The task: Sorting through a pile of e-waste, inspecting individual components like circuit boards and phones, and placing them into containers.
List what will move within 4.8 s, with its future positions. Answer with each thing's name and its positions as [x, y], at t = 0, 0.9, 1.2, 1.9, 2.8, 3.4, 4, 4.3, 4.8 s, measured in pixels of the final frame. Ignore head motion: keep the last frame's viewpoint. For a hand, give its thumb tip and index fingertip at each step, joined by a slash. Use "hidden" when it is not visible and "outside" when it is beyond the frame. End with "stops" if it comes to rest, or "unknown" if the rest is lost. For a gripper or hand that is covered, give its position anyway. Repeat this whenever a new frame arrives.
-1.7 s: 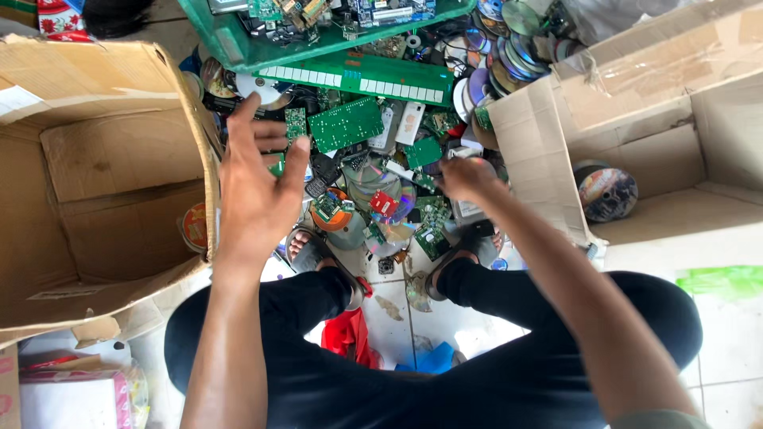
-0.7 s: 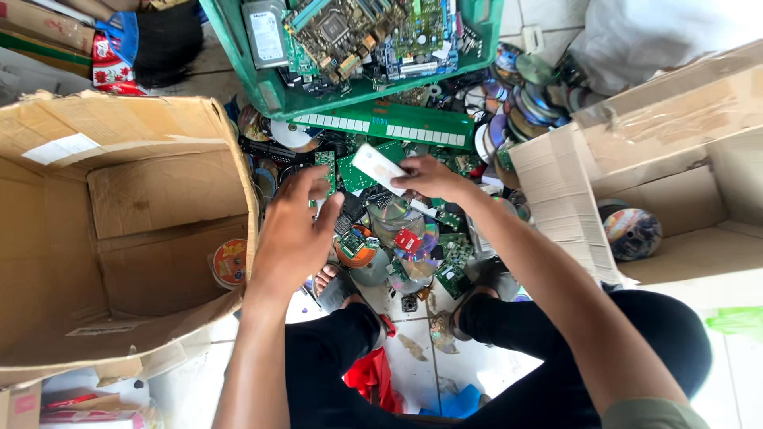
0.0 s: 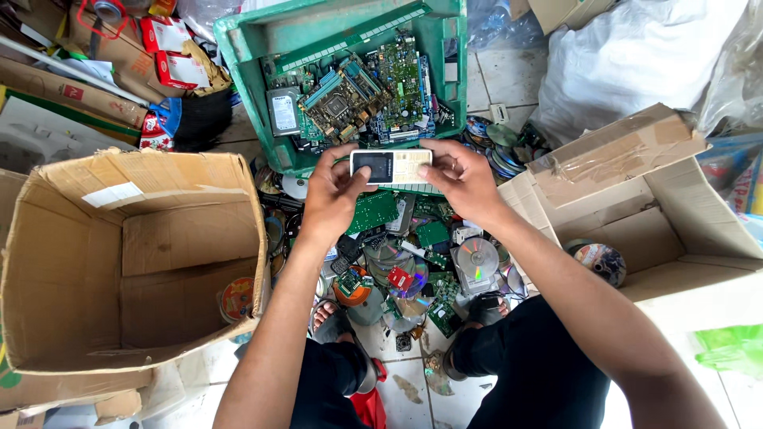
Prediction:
white keypad mobile phone: [391, 166] [379, 157] [380, 156] [367, 151] [385, 164] [392, 186] [377, 184] [382, 202] [302, 164]
left hand: [366, 172]/[357, 147] [371, 175]/[372, 159] [375, 175]/[374, 161] [378, 165]/[356, 148] [371, 179]/[374, 163] [375, 184]/[385, 169] [380, 198]/[368, 200] [400, 286]/[396, 263] unknown
right hand: [420, 172]/[425, 143] [380, 182]/[377, 176] [388, 169]/[382, 171] [376, 181]/[376, 158] [389, 172]/[386, 150] [391, 165]/[386, 157] [392, 197]/[395, 182] [386, 202]/[390, 208] [300, 168]/[311, 163]

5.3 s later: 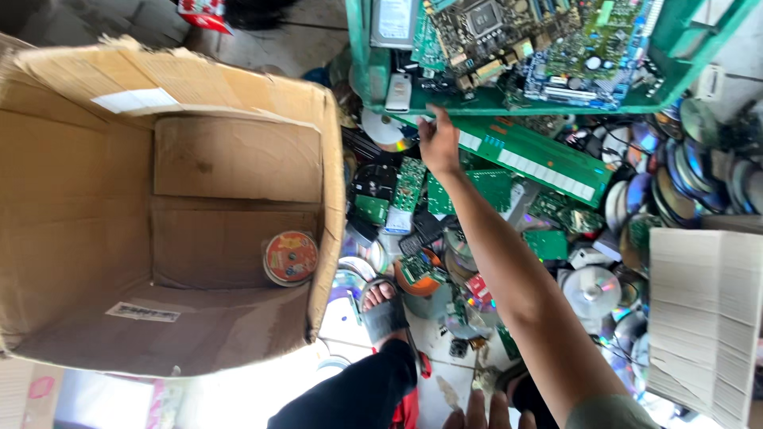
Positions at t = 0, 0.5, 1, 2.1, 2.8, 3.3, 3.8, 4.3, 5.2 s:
small red circuit board: [479, 287] [479, 287] [481, 280] [713, 325] [700, 318] [688, 326] [692, 329] [700, 325] [692, 324]
left hand: [533, 418]/[527, 409] [456, 391]/[497, 361] [470, 322]/[468, 290] [628, 290]/[626, 258] [631, 310]/[628, 276] [638, 321]/[627, 288] [626, 323]/[628, 285] [626, 316]/[628, 278] [645, 320]/[627, 275]
right hand: [418, 119]/[425, 104] [502, 301]/[496, 292] [474, 294]/[495, 279] [696, 338]/outside [704, 321]/[726, 288] [686, 324]/[703, 300] [736, 319]/[707, 304] [705, 336]/[725, 314] [692, 332]/[718, 292]

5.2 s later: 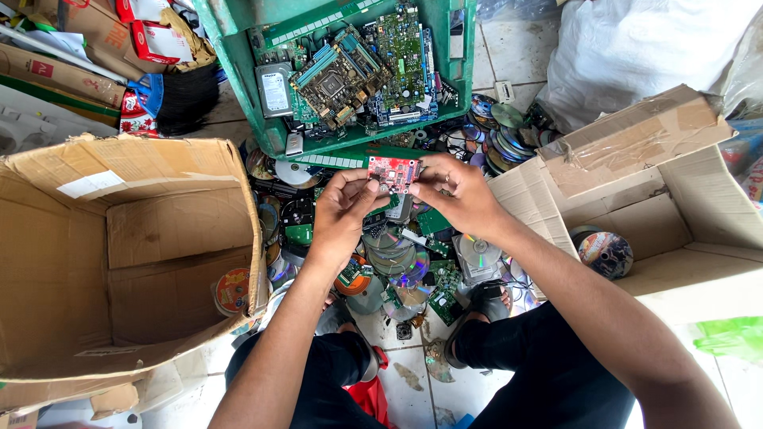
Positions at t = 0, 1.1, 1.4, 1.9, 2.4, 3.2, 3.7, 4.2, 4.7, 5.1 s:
small red circuit board: [393, 175] [384, 170] [388, 166] [382, 181] [389, 165] [336, 199] hidden hidden hidden hidden
left hand: [377, 183]/[374, 171] [371, 186]/[370, 165] [381, 190]/[384, 185] [389, 202]/[396, 176] [398, 195]/[396, 189] [422, 310]/[397, 294] [376, 282]/[376, 289] [412, 322]/[409, 327] [433, 338]/[428, 331] [419, 323]/[412, 310]
right hand: [415, 189]/[413, 163] [401, 187]/[394, 189] [402, 185]/[395, 182] [385, 213]/[392, 195] [410, 181]/[405, 172] [340, 192]/[340, 204] [305, 172]/[304, 175] [378, 273]/[372, 275] [372, 224]/[362, 197] [369, 230]/[357, 191]

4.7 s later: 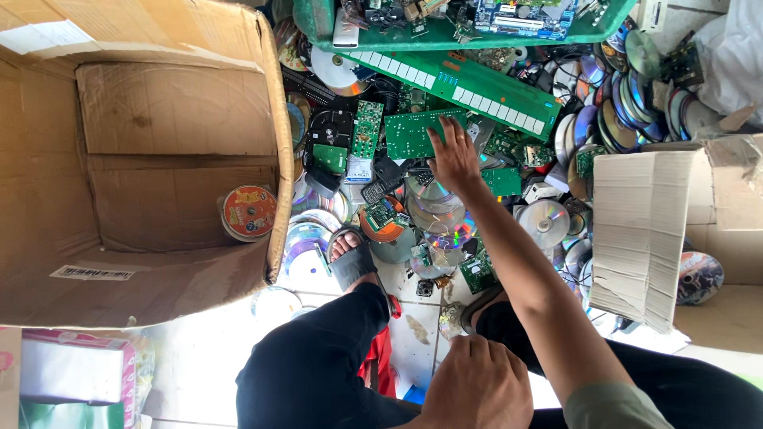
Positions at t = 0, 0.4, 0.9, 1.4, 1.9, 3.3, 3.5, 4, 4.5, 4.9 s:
green circuit board with round pads: [423, 135] [422, 137] [488, 148] [538, 69] [560, 55] [546, 65] [529, 124] [544, 101] [548, 115] [553, 117]
left hand: [512, 372]/[501, 353] [504, 359]/[494, 331] [424, 191]/[397, 110] [431, 111]/[425, 108] [466, 96]/[454, 66] [438, 91]/[425, 46] [363, 67]/[434, 39] [447, 99]/[435, 34] [469, 110]/[456, 55] [475, 113]/[468, 63]
right hand: [429, 160]/[428, 124] [424, 168]/[421, 112] [535, 130]/[523, 116] outside/[692, 54] [638, 102]/[652, 118] [651, 135]/[661, 117] [647, 155]/[644, 153] [670, 129]/[724, 75] [674, 107]/[679, 98] [672, 106]/[682, 100]

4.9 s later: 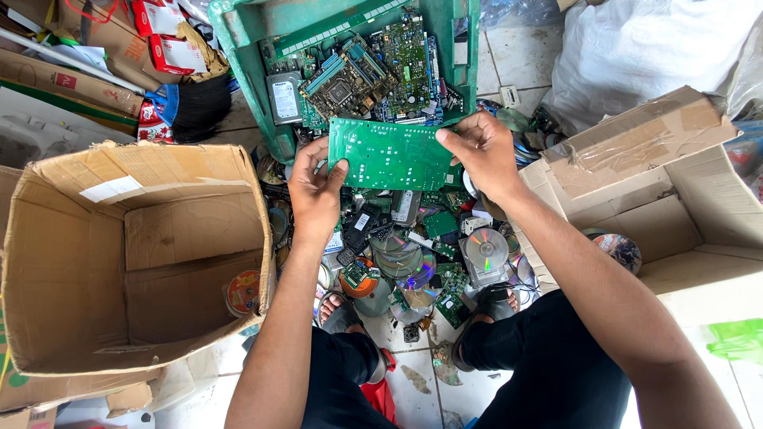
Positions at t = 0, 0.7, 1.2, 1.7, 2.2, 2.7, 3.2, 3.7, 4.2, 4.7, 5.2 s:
green circuit board with round pads: [392, 155] [382, 171] [398, 162] [381, 146] [371, 154] [356, 175] [390, 150] [411, 163] [421, 187] [395, 41] [382, 47]
left hand: [343, 160]/[329, 138] [341, 166]/[331, 144] [338, 169]/[342, 146] [314, 152]/[324, 164] [306, 151]/[313, 151] [299, 156]/[319, 149] [333, 160]/[332, 154] [344, 176]/[343, 170] [369, 250]/[359, 228] [381, 290]/[381, 274] [391, 301]/[383, 287]
right hand: [441, 134]/[453, 131] [415, 152]/[435, 149] [444, 129]/[452, 129] [437, 148]/[433, 152] [421, 173]/[429, 184] [385, 210]/[402, 214] [443, 142]/[443, 138] [446, 152]/[444, 155] [452, 182]/[448, 184] [420, 69]/[425, 64] [406, 88]/[407, 77]

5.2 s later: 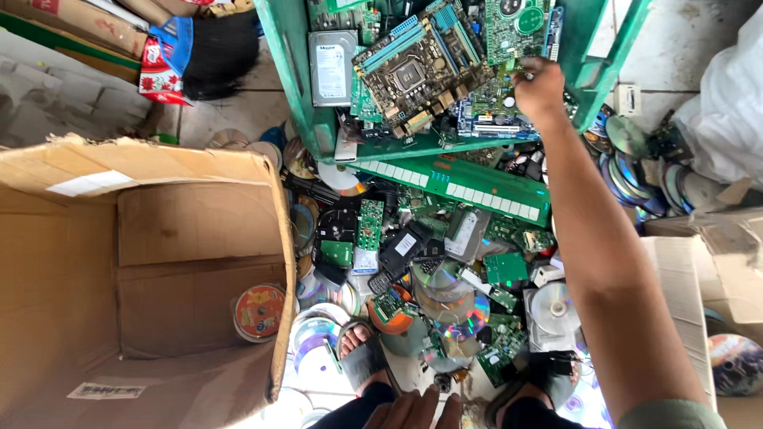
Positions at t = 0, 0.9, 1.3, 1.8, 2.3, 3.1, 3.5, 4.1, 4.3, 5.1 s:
green circuit board with round pads: [517, 24] [532, 31] stops
black smartphone: [404, 248] [404, 238] [431, 226] [502, 303] [475, 325] [530, 359] [543, 354] [524, 370] [518, 345] [520, 355]
left hand: [463, 421]/[454, 397] outside outside/[449, 401] [428, 285]/[424, 265] [420, 257]/[412, 230] [504, 336]/[508, 313] [501, 320]/[509, 303] [533, 344]/[543, 312] [471, 303]/[487, 257] [452, 286]/[477, 289]
right hand: [514, 78]/[518, 62] [408, 250]/[393, 247] [446, 211]/[447, 214] [530, 303]/[543, 291] [498, 344]/[493, 320] [507, 358]/[575, 250] [563, 309]/[586, 270] [490, 376]/[534, 302] [490, 379]/[536, 301] [496, 377]/[523, 289]

